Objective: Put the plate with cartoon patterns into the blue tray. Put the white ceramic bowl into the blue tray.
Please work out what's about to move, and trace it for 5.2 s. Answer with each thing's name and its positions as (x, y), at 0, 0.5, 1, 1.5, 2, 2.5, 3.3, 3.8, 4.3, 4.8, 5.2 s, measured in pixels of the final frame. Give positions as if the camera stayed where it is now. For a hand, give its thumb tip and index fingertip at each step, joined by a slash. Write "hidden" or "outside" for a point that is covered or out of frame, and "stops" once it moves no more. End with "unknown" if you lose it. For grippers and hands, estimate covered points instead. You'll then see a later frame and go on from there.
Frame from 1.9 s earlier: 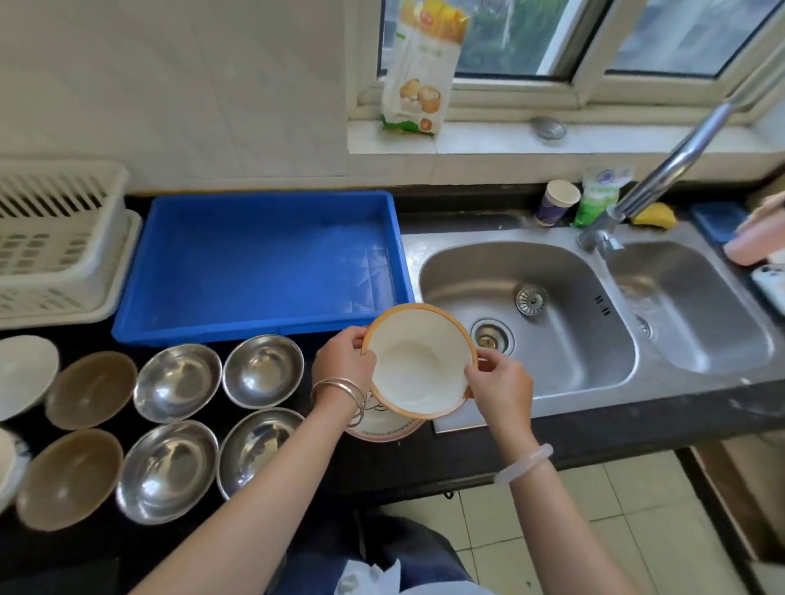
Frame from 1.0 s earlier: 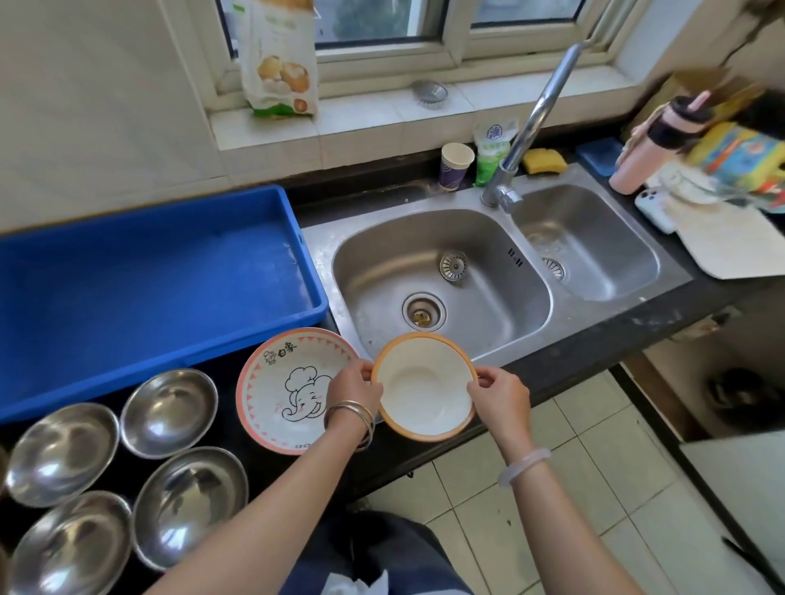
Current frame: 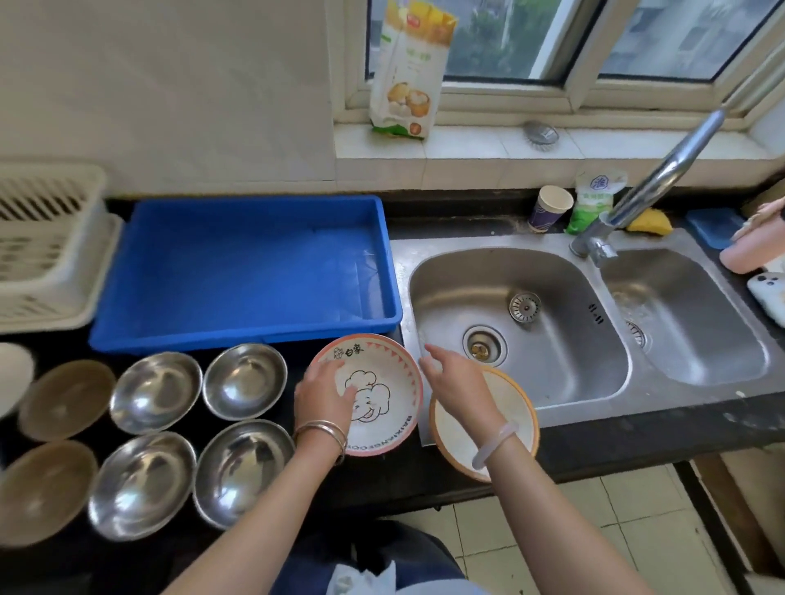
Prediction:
cartoon elephant plate with pink rim: (365, 394) (360, 393) (288, 314) (190, 254) (183, 257) (175, 246) (171, 236) (182, 257) stops
white bowl with orange rim: (486, 423) (486, 423) (486, 423) (486, 423) (486, 423) (486, 423) (486, 423) (486, 423) (479, 421) (448, 383) (328, 297)
left hand: (353, 382)/(341, 357) (312, 405)/(314, 389) (235, 318)/(236, 316) (160, 285)/(167, 272) (158, 286)/(164, 275) (169, 288)/(175, 287) (169, 277)/(171, 273) (280, 305)/(283, 301) (441, 407)/(436, 384) (404, 369)/(407, 356) (281, 300)/(279, 298)
right hand: (421, 355)/(425, 340) (409, 359)/(400, 363) (354, 300)/(347, 293) (268, 268)/(262, 267) (252, 269)/(249, 269) (232, 268)/(238, 268) (224, 254)/(234, 254) (334, 291)/(328, 291) (516, 414)/(521, 389) (496, 381)/(497, 365) (377, 290)/(375, 282)

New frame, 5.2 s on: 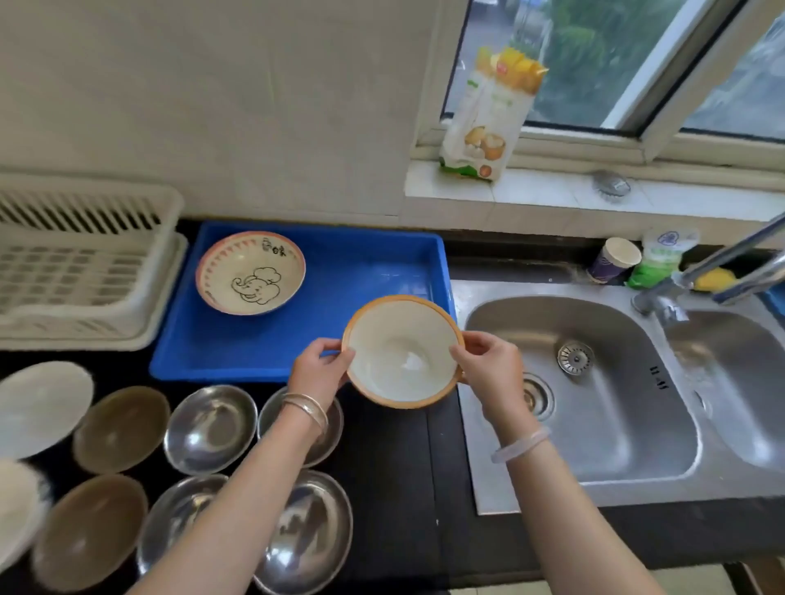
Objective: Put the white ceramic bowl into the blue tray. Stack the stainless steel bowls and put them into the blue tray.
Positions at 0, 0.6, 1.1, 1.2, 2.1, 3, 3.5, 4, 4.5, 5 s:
white bowl with orange rim: (402, 351) (248, 254) (246, 262) stops
stainless steel bowl: (298, 426) (298, 426) (298, 426) (298, 426) (298, 426) (319, 425) (352, 429) (343, 449) (340, 446) (342, 347)
stainless steel bowl: (304, 531) (304, 531) (304, 531) (304, 531) (304, 531) (311, 518) (327, 460) (318, 464) (343, 491) (342, 389)
left hand: (350, 347)/(348, 345) (204, 264)/(207, 256) (206, 276)/(210, 270) (204, 277)/(210, 270) (235, 365)/(229, 350) (277, 476)/(282, 467) (296, 436)/(294, 425) (296, 448)/(298, 438) (299, 449)/(299, 437) (297, 341)/(302, 336)
right hand: (450, 345)/(448, 337) (302, 249)/(293, 245) (295, 258)/(289, 252) (293, 256)/(289, 251) (315, 304)/(301, 305) (365, 411)/(351, 415) (392, 413)/(386, 417) (382, 435)/(379, 435) (372, 432)/(370, 426) (377, 335)/(380, 335)

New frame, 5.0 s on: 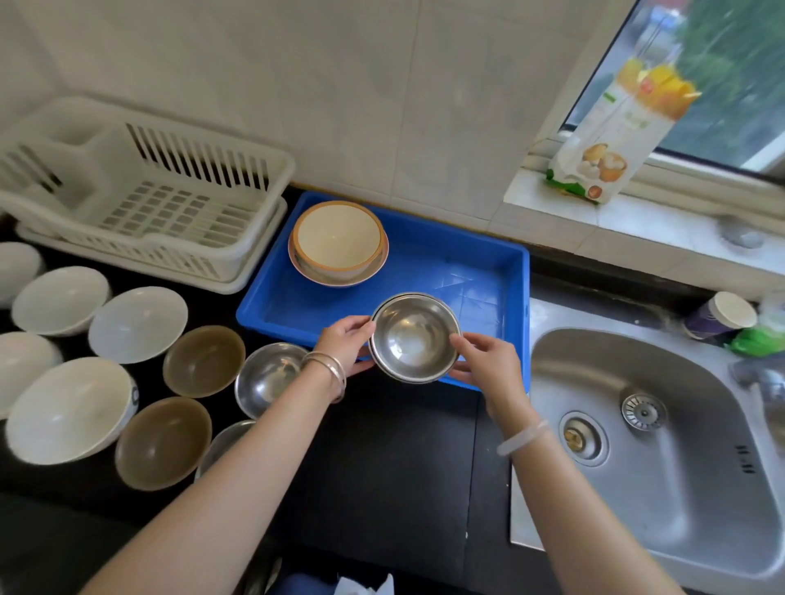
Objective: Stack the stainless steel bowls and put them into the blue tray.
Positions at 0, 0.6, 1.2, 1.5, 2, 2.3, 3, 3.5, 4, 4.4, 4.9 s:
stainless steel bowl: (415, 337) (424, 295) (424, 262) stops
stainless steel bowl: (405, 378) (419, 328) (421, 292) (421, 286) (423, 281) (423, 281) hidden hidden hidden hidden hidden
stainless steel bowl: (270, 378) (270, 378) (270, 378) (270, 378) (270, 378) (270, 378) (277, 382) (282, 392) (282, 449) (284, 451) (319, 381)
stainless steel bowl: (223, 447) (223, 447) (223, 447) (223, 447) (223, 447) (223, 447) (249, 470) (262, 463) (271, 488) (293, 492) (326, 423)
left hand: (373, 321)/(377, 318) (394, 288)/(394, 288) (399, 269)/(403, 274) (399, 262)/(401, 268) (395, 269)/(398, 272) (383, 293)/(380, 289) (225, 478)/(213, 462) (224, 490)/(214, 472) (238, 465)/(240, 457) (245, 466)/(241, 456) (276, 385)/(276, 380)
right hand: (451, 334)/(452, 335) (452, 297)/(450, 301) (451, 267)/(448, 273) (450, 262)/(448, 270) (462, 262)/(451, 271) (446, 281)/(433, 288) (312, 381)/(312, 376) (328, 386)/(317, 387) (323, 424)/(319, 430) (318, 429)/(320, 417) (357, 371)/(347, 368)

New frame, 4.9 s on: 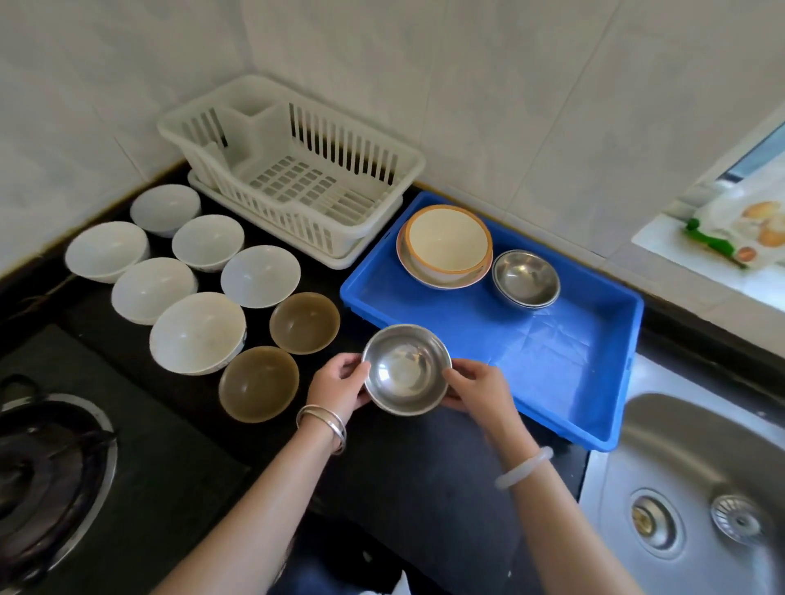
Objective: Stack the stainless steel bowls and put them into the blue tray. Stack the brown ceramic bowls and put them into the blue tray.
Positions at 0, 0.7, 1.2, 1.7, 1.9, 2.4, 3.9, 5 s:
stainless steel bowl: (406, 369) (538, 272) (532, 274) stops
stainless steel bowl: (404, 411) (532, 298) (530, 295) (531, 294) (531, 293) (531, 293) hidden hidden
brown ceramic bowl: (304, 323) (304, 323) (304, 323) (304, 323) (304, 323) (304, 323) (266, 370) (296, 360)
brown ceramic bowl: (259, 384) (259, 384) (259, 384) (259, 384) (259, 384) (259, 384) (255, 406) (299, 398)
left hand: (367, 361)/(368, 356) (507, 254)/(507, 268) (507, 265)/(498, 270) (515, 278)/(512, 273) (513, 276)/(511, 273) (429, 317)/(426, 301) (213, 390)/(226, 389) (257, 368)/(261, 360)
right hand: (442, 370)/(434, 366) (568, 290)/(562, 286) (567, 290)/(554, 295) (562, 286)/(553, 279) (565, 285)/(560, 281) (471, 315)/(461, 320) (297, 362)/(295, 359) (326, 359)/(323, 348)

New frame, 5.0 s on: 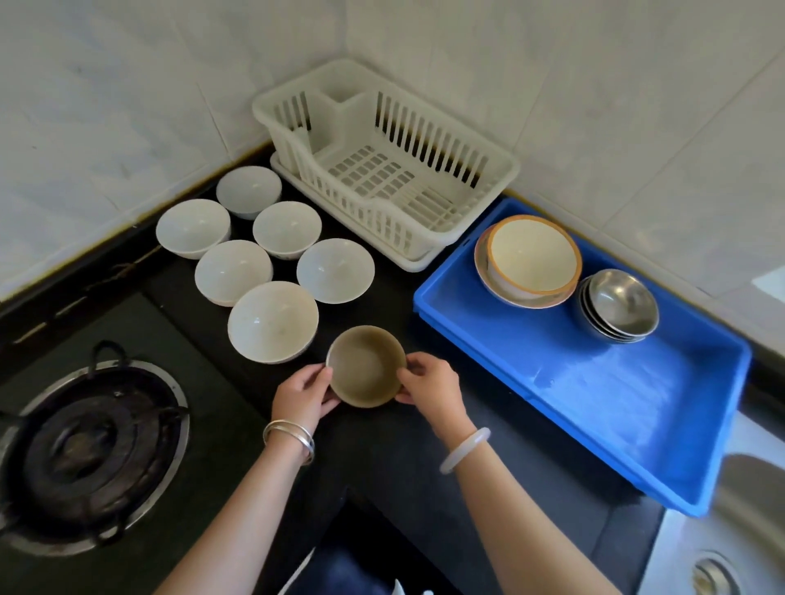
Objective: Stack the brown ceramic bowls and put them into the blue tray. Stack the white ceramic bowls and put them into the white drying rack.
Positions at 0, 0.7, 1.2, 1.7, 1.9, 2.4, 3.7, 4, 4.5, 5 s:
brown ceramic bowl: (365, 366) (648, 392) (662, 375) (674, 354) (679, 351) stops
large white ceramic bowl: (272, 321) (272, 321) hidden hidden hidden hidden (279, 324) (280, 324) (274, 354) (286, 359)
white ceramic bowl: (335, 270) (335, 270) (335, 270) (335, 270) (335, 270) (335, 270) (338, 272) (338, 261) (280, 314) (279, 321)
left hand: (328, 368)/(330, 360) (619, 371)/(618, 366) (641, 369)/(644, 365) (656, 361)/(649, 348) (658, 358)/(650, 344) (641, 368)/(629, 356) (259, 353)/(223, 327) (258, 353)/(231, 330) (234, 336)/(233, 330) (249, 348)/(237, 333)
right hand: (395, 368)/(394, 357) (663, 434)/(663, 424) (671, 408)/(673, 401) (685, 386)/(684, 371) (693, 379)/(700, 366) (697, 394)/(680, 386) (364, 293)/(357, 292) (368, 282)/(364, 288) (316, 309)/(314, 309) (315, 315)/(314, 313)

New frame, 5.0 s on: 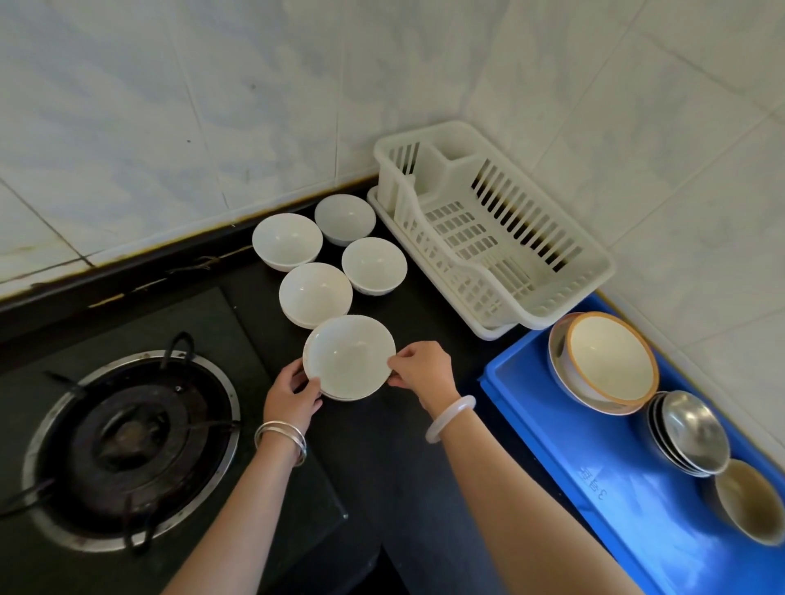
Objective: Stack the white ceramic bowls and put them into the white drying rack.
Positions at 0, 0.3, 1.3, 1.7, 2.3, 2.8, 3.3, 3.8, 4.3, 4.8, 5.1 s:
large white ceramic bowl: (343, 395) (345, 396) (486, 240) (480, 226) (469, 226) stops
white ceramic bowl: (350, 356) (347, 357) (491, 205) (483, 198) (472, 200) stops
white ceramic bowl: (374, 265) (374, 265) (374, 265) (374, 265) (374, 265) (374, 265) (374, 265) (374, 265) (378, 257) (325, 268) (317, 285)
white ceramic bowl: (315, 293) (315, 293) (315, 293) (315, 293) (315, 293) (315, 293) (315, 293) (316, 297) (317, 299) (312, 314) (316, 325)
left hand: (317, 377)/(306, 357) (315, 376)/(305, 356) (457, 208)/(456, 195) (456, 200)/(458, 195) (447, 202)/(446, 197) (450, 187)/(444, 197) (411, 216)/(403, 209) (295, 306)/(270, 280) (287, 309)/(280, 301) (281, 307)/(277, 296) (279, 300)/(276, 295)
right hand: (388, 361)/(388, 358) (379, 366)/(385, 348) (521, 225)/(514, 215) (507, 214)/(501, 210) (494, 211)/(489, 213) (508, 202)/(494, 211) (464, 211)/(448, 218) (392, 277)/(395, 293) (400, 279)/(392, 280) (355, 276)/(355, 279) (349, 286)/(349, 289)

